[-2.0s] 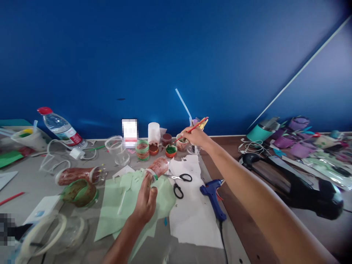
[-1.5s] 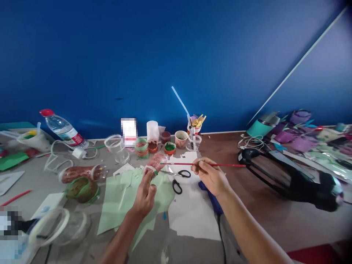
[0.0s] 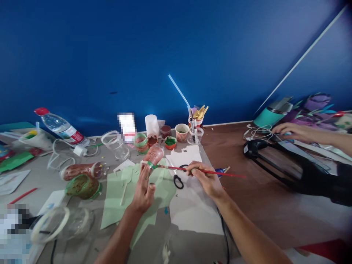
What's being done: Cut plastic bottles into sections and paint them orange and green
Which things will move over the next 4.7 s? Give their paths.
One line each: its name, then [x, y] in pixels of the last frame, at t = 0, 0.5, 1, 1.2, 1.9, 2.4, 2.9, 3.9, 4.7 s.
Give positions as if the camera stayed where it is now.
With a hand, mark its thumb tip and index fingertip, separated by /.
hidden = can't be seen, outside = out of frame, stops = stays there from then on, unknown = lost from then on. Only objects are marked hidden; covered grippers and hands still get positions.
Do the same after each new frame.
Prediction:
long red paintbrush: [199, 171] [199, 172] [199, 173] [197, 175] [198, 174] [197, 177] [195, 178] [198, 182] [198, 179]
right hand: [192, 170]/[186, 171] [191, 171]/[185, 173] [190, 173]/[183, 174] [188, 174]/[181, 175] [189, 174]/[183, 176] [188, 175]/[181, 177] [186, 176]/[179, 179] [185, 180]/[179, 182] [187, 177]/[181, 180]

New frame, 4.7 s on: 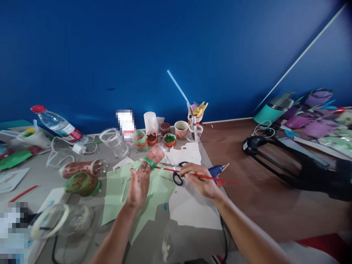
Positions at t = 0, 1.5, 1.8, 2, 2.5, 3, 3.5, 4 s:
painted plastic bottle section with green rim: [155, 155] [173, 172] [174, 170] [175, 173] [157, 155] stops
long red paintbrush: [197, 175] [201, 174] [202, 172] [204, 174] [212, 171] [203, 172] [202, 172] [199, 171]
left hand: [131, 165]/[153, 158] [144, 176]/[159, 173] [145, 168]/[164, 169] [141, 165]/[162, 173] [147, 177]/[153, 163] [158, 186]/[153, 164] [164, 189]/[157, 166] [171, 192]/[163, 168]
right hand: [186, 173]/[180, 177] [186, 175]/[186, 157] [186, 178]/[189, 158] [189, 178]/[189, 161] [209, 166]/[195, 157] [200, 167]/[189, 169] [196, 165]/[187, 168] [195, 165]/[186, 167]

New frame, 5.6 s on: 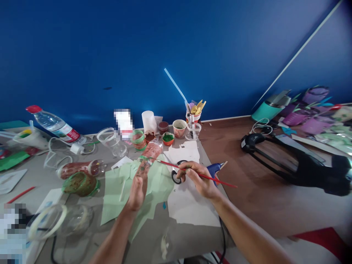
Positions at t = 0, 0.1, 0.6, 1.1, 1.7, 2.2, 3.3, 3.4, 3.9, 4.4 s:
long red paintbrush: [191, 172] [194, 175] [190, 178] [195, 176] [193, 177] [196, 172] [198, 176] [202, 174] [197, 173] [201, 170]
right hand: [188, 170]/[181, 168] [187, 172]/[178, 172] [180, 177]/[173, 179] [185, 175]/[178, 177] [184, 175]/[177, 178] [189, 170]/[182, 172] [188, 175]/[183, 178] [191, 173]/[185, 176] [188, 172]/[183, 174] [192, 170]/[187, 172]

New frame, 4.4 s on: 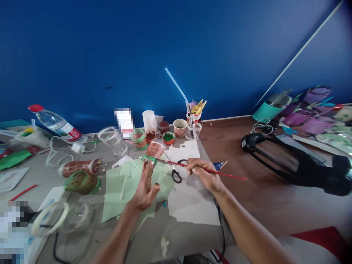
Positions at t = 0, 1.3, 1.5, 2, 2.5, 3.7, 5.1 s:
painted plastic bottle section with green rim: [155, 152] [159, 154] stops
long red paintbrush: [201, 169] [203, 166] [202, 168] [210, 166] [211, 165] [205, 166] [205, 167]
left hand: [157, 186]/[152, 163] [172, 191]/[166, 168] [175, 195]/[169, 170] [174, 192]/[169, 170] [175, 195]/[169, 171] [172, 193]/[163, 164] [175, 195]/[167, 168]
right hand: [192, 169]/[187, 171] [197, 165]/[192, 168] [193, 168]/[188, 171] [199, 166]/[194, 169] stops

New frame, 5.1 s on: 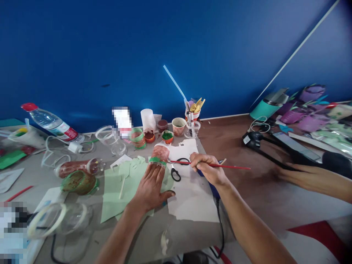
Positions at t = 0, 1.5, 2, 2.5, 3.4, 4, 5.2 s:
long red paintbrush: [205, 165] [203, 162] [211, 161] [207, 161] [203, 162] [213, 157] [206, 160]
left hand: [174, 193]/[167, 167] [174, 193]/[166, 167] [173, 193]/[166, 166] [174, 194]/[166, 166] [166, 190]/[158, 163] [153, 184]/[154, 161] [114, 162]/[141, 159]
right hand: [198, 164]/[193, 168] [199, 162]/[196, 164] [204, 161]/[201, 163] [201, 162]/[197, 163] [199, 163]/[195, 165] [203, 154]/[199, 155] [198, 158]/[193, 160]

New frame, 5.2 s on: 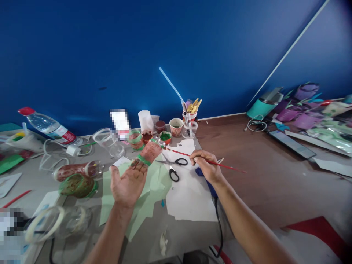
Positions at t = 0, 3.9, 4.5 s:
long red paintbrush: [202, 160] [200, 118] [204, 147]
left hand: [111, 164]/[138, 160] [135, 171]/[144, 164] [128, 164]/[145, 160]
right hand: [195, 158]/[189, 160] [189, 119]/[186, 123] [201, 145]/[196, 145]

